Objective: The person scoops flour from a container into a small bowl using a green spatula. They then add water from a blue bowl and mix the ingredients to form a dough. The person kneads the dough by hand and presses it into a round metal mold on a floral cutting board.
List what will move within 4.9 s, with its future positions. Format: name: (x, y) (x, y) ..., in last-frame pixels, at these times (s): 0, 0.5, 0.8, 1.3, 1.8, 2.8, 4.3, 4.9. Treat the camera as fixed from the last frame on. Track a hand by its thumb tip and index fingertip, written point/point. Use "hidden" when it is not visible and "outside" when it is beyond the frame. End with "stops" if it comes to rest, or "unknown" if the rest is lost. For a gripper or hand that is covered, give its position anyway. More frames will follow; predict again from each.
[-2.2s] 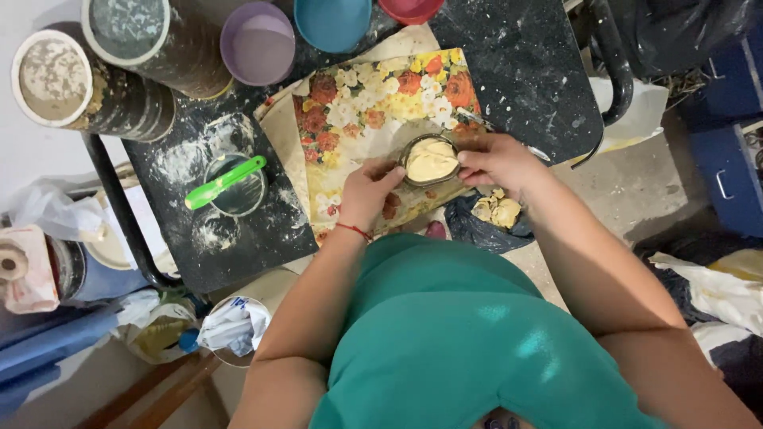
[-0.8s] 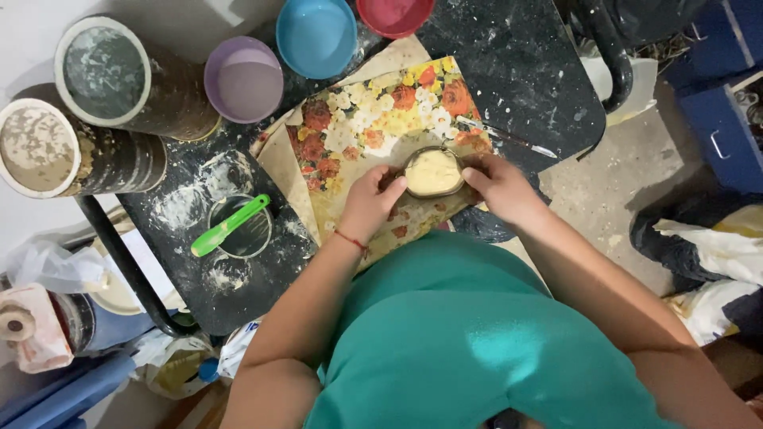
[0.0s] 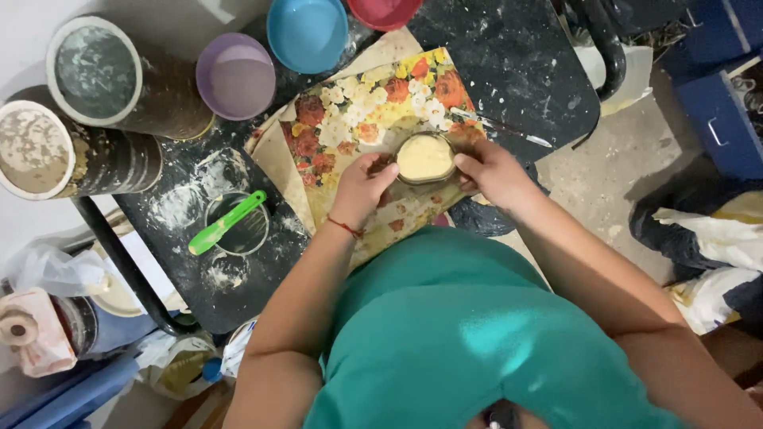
round metal mold filled with dough: (424, 158) (423, 161) (424, 167) (423, 166) (424, 163) (423, 161) (399, 187) (399, 187)
left hand: (399, 168)/(392, 167) (402, 170)/(392, 166) (398, 170)/(390, 165) (396, 169)/(387, 167) (397, 168)/(392, 167) (396, 169)/(391, 167) (280, 257)/(207, 199) (272, 231)/(205, 200)
right hand: (448, 162)/(454, 167) (453, 158)/(458, 161) (455, 159)/(458, 164) (453, 160)/(455, 164) (456, 157)/(459, 163) (456, 156)/(459, 159) (280, 230)/(273, 230) (278, 231)/(247, 230)

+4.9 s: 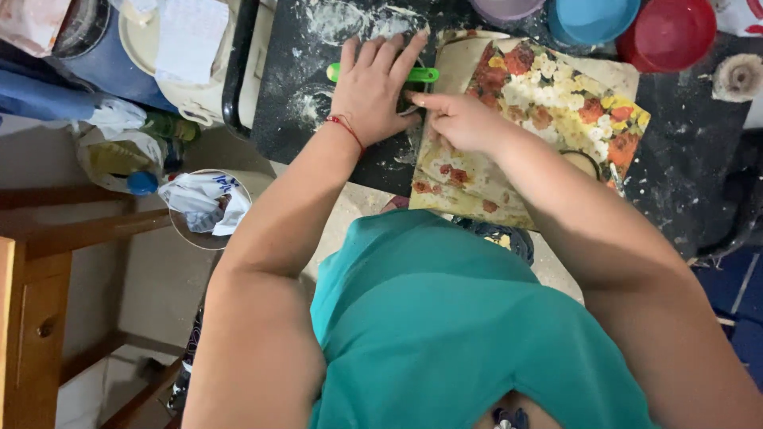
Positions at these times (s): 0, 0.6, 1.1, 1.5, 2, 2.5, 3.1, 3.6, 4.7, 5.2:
round metal mold filled with dough: (578, 167) (578, 167) (578, 167) (578, 167) (578, 167) (578, 167) (579, 180) (589, 183) (590, 181) (602, 180)
left hand: (415, 115)/(422, 34) (421, 117)/(428, 41) (421, 121)/(431, 41) (421, 127)/(426, 38) (418, 116)/(418, 39) (423, 120)/(420, 41) (547, 171)/(537, 154) (555, 167)/(538, 156) (543, 163)/(529, 155) (550, 167)/(533, 157)
right hand: (438, 120)/(406, 95) (548, 185)/(523, 177) (609, 232)/(602, 238) (544, 154)/(536, 144) (439, 154)/(408, 113) (446, 158)/(426, 118) (604, 201)/(596, 197) (593, 199)/(587, 202) (597, 199)/(592, 206) (599, 198)/(594, 208)

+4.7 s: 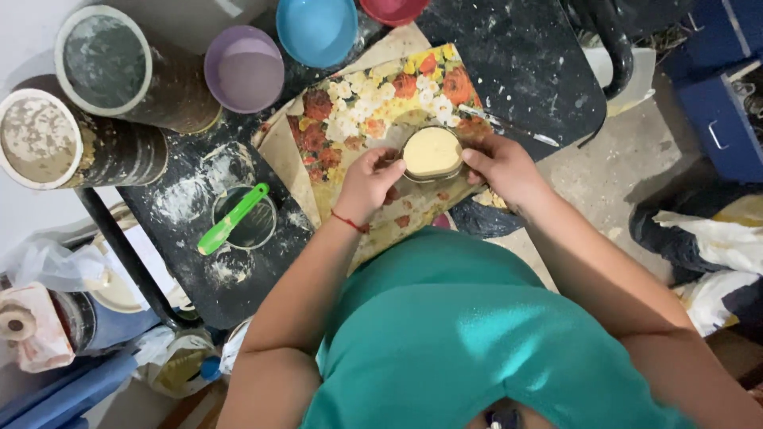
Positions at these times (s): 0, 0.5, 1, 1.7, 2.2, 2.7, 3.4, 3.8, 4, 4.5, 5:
round metal mold filled with dough: (432, 155) (433, 153) (433, 152) (432, 154) (433, 154) (433, 154) (425, 158) (393, 190) stops
left hand: (401, 157)/(393, 153) (405, 159)/(395, 154) (406, 158)/(396, 151) (405, 160)/(397, 155) (404, 161)/(394, 155) (406, 161)/(395, 154) (308, 210)/(278, 182) (264, 232)/(191, 198) (287, 231)/(209, 184) (279, 218)/(206, 188) (280, 213)/(214, 181)
right hand: (463, 148)/(469, 152) (460, 149)/(467, 157) (462, 149)/(467, 152) (462, 150)/(466, 156) (461, 150)/(466, 151) (464, 151)/(468, 152) (404, 125)/(438, 140) (312, 182)/(323, 199) (281, 220)/(261, 217) (279, 224)/(251, 217) (401, 199)/(378, 196)

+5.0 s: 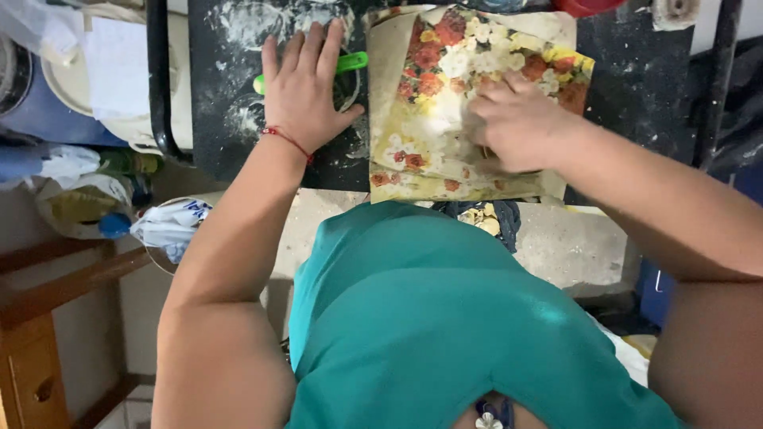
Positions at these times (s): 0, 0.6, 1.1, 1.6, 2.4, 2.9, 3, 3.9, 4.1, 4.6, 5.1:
round metal mold filled with dough: (516, 145) (516, 145) (516, 145) (516, 145) (532, 148) (537, 147) (541, 147) (548, 149) (552, 144) (547, 147) (546, 147)
left hand: (360, 103)/(336, 22) (362, 111)/(341, 25) (360, 124)/(330, 25) (358, 111)/(328, 27) (495, 137)/(484, 118) (502, 135)/(490, 131) (503, 134)/(492, 129) (520, 142)/(504, 134) (521, 141)/(503, 132) (511, 135)/(497, 129) (513, 139)/(498, 130)
right hand: (492, 162)/(466, 148) (578, 183)/(526, 153) (369, 121)/(344, 97) (360, 132)/(334, 87) (562, 161)/(555, 161) (547, 164)/(539, 167) (552, 165)/(543, 168) (553, 165)/(545, 172) (557, 161)/(549, 169) (559, 160)/(552, 168) (552, 161)/(548, 169)

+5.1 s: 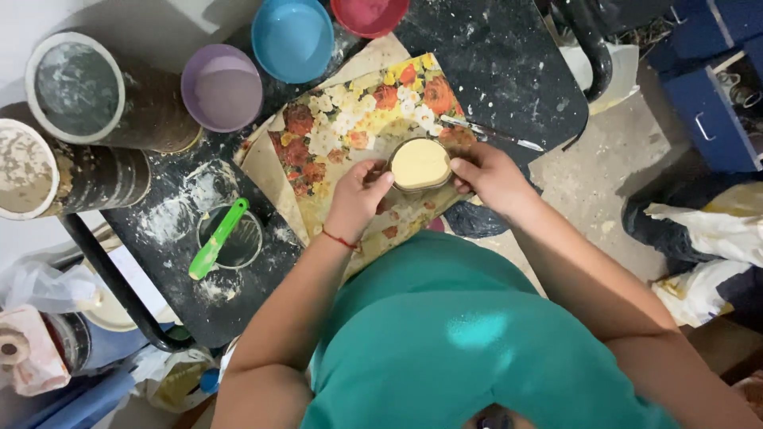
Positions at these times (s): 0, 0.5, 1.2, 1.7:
left hand: (395, 172)/(386, 165) (393, 171)/(384, 164) (396, 172)/(388, 168) (362, 195)/(344, 170)
right hand: (447, 159)/(452, 164) (449, 157)/(452, 161) (451, 158)/(454, 162) (431, 144)/(447, 154)

